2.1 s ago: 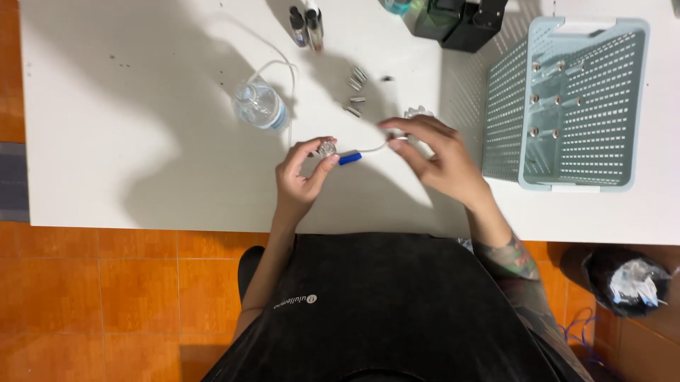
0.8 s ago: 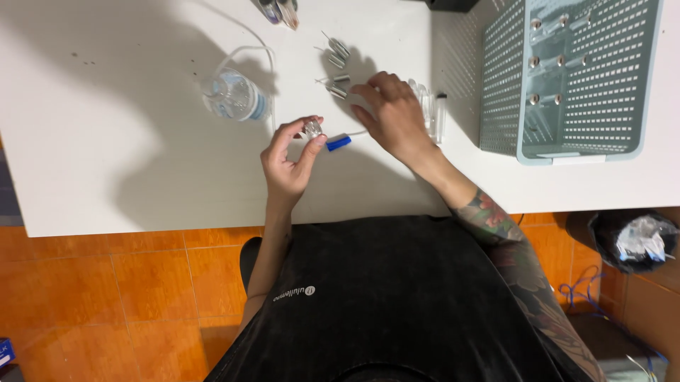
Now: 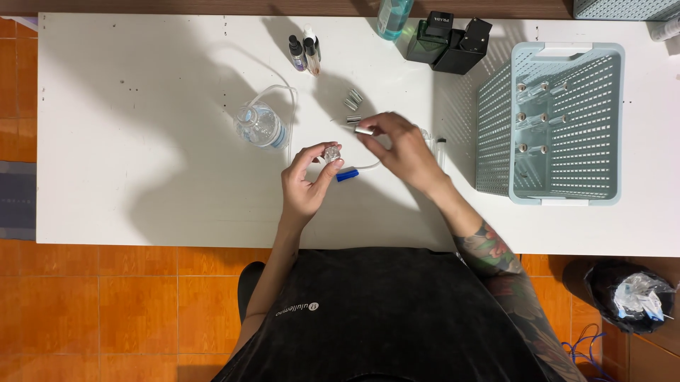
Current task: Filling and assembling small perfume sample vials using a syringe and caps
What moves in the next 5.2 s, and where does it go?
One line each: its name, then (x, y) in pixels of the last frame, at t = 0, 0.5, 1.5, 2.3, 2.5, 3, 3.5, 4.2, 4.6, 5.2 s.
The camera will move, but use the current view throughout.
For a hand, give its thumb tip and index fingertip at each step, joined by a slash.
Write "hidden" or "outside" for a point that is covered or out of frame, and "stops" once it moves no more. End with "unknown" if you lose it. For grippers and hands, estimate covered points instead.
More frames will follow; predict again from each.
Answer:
small clear glass vial: (331, 154) (352, 150) (366, 162) (370, 167) (371, 166) (374, 171) (377, 169) (559, 133) (591, 141) (557, 149)
silver spray cap: (363, 131) (387, 137) (378, 159) (381, 163) (383, 161) (386, 168) (390, 166) (592, 138) (620, 150) hidden
left hand: (342, 161)/(334, 145) (359, 158)/(356, 144) (374, 171)/(368, 154) (379, 175)/(376, 158) (378, 174)/(376, 159) (381, 178)/(378, 169) (385, 177)/(381, 163) (367, 174)/(360, 150) (352, 168)/(346, 149) (352, 171)/(348, 153)
right hand: (361, 140)/(360, 126) (389, 144)/(383, 125) (373, 169)/(363, 153) (377, 176)/(375, 148) (381, 169)/(376, 152) (381, 172)/(378, 163) (385, 171)/(386, 157) (572, 139)/(589, 126) (605, 144)/(602, 131) (572, 149)/(566, 152)

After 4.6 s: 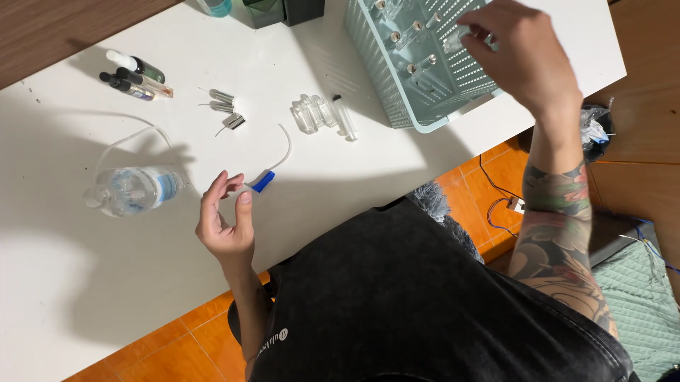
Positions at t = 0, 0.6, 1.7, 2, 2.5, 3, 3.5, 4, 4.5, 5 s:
small clear glass vial: (455, 41) (438, 55) (443, 62) stops
silver spray cap: (483, 38) hidden (453, 48) (449, 59) stops
plastic syringe: (344, 118) (344, 118) (344, 118) (344, 118) (344, 118) (350, 128) (330, 154) (317, 163) (308, 169) (310, 168)
clear tube with blue roller clamp: (262, 181) (262, 181) (262, 181) (266, 181) (269, 166) (264, 185) (259, 189) (263, 184) (278, 174) (282, 173)
left hand: (242, 192)/(224, 177) (244, 195)/(229, 179) (245, 195)/(230, 177) (280, 172)/(265, 165) (273, 175)/(269, 175) (256, 207)/(260, 195) (251, 201)/(255, 195) (256, 196)/(265, 187) (267, 186)/(270, 181) (267, 187)/(271, 181)
right hand: (469, 36)/(461, 24) (452, 48)/(449, 53) (472, 37)/(451, 42) (430, 108)/(420, 119) (341, 128)/(344, 109) (352, 139)/(352, 122) (320, 162)/(317, 149) (310, 173)/(305, 159) (300, 179)/(292, 165) (304, 175)/(296, 163)

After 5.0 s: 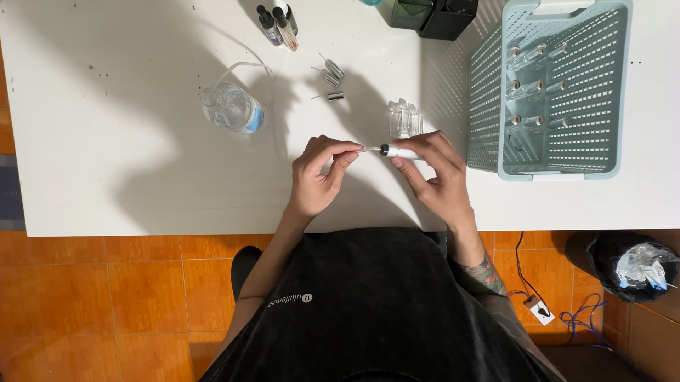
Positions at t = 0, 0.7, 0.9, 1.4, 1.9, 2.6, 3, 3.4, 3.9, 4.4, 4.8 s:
plastic syringe: (403, 153) (402, 153) (401, 154) (398, 157) (399, 160) (400, 160) (401, 163) (401, 163) (399, 165) (400, 173) (399, 173)
clear tube with blue roller clamp: (364, 150) (368, 154) (367, 154) (302, 151) (304, 151) (307, 153) (312, 152) (310, 154) (370, 163) (315, 158) (313, 158)
left hand: (354, 152)/(361, 148) (358, 156)/(363, 151) (359, 156)/(364, 150) (361, 157)/(367, 151) (363, 163)/(371, 155) (364, 162)/(372, 155) (365, 164)/(373, 159) (365, 164)/(373, 157) (364, 165)/(369, 166) (366, 175)/(373, 173) (366, 172)/(373, 169)
right hand: (392, 157)/(392, 143) (395, 156)/(394, 144) (395, 157)/(395, 147) (395, 161)/(392, 150) (396, 162)/(394, 154) (393, 164)/(392, 154) (393, 168)/(391, 156) (392, 169)/(390, 157) (393, 168)/(391, 159) (395, 173)/(392, 166) (394, 176)/(392, 168)

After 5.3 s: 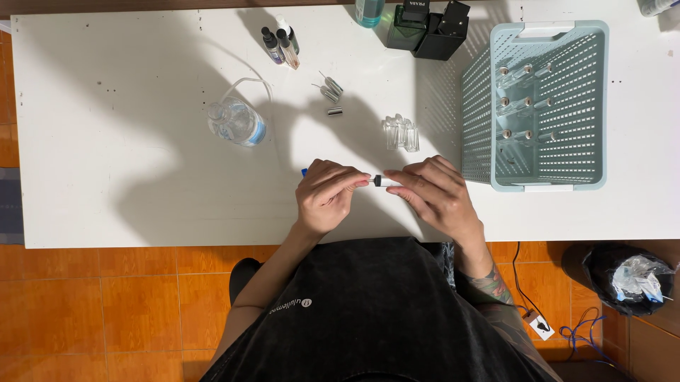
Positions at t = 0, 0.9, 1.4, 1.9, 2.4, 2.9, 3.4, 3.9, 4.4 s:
plastic syringe: (394, 183) (396, 181) (398, 178) (400, 180) (399, 183) (398, 184) (423, 175) stops
clear tube with blue roller clamp: (305, 172) (305, 170) (370, 176) (372, 179) (372, 182) (371, 180) (341, 170) (337, 168) (340, 165)
left hand: (360, 174)/(368, 177) (359, 170)/(369, 176) (364, 174)/(370, 172) (365, 180)/(369, 176) (366, 184)/(370, 181) (364, 183)/(367, 175) (353, 176)/(352, 159) (347, 170)/(350, 164) (343, 170)/(348, 154)
right hand: (388, 185)/(385, 176) (387, 186)/(386, 174) (390, 182)/(389, 170) (395, 182)/(393, 174) (394, 185)/(391, 178) (391, 185)/(391, 177) (408, 177)/(412, 163) (412, 175)/(415, 162) (413, 172)/(416, 158)

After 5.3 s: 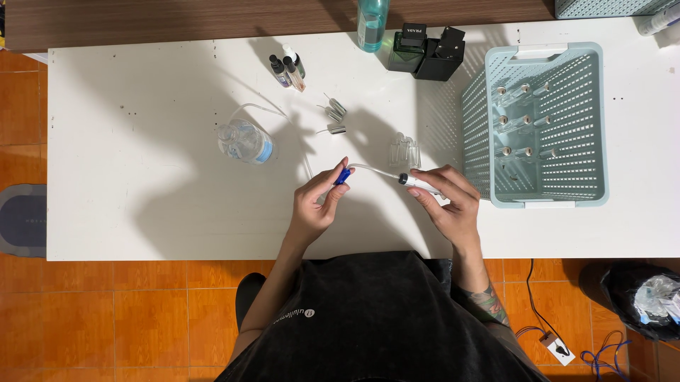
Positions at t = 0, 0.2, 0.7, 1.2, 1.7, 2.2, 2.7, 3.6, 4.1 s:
left hand: (343, 186)/(345, 160) (338, 184)/(342, 156) (345, 189)/(347, 167) (344, 188)/(347, 167) (347, 188)/(349, 169) (346, 188)/(349, 169) (348, 186)/(345, 166) (342, 185)/(339, 176) (333, 181)/(328, 175)

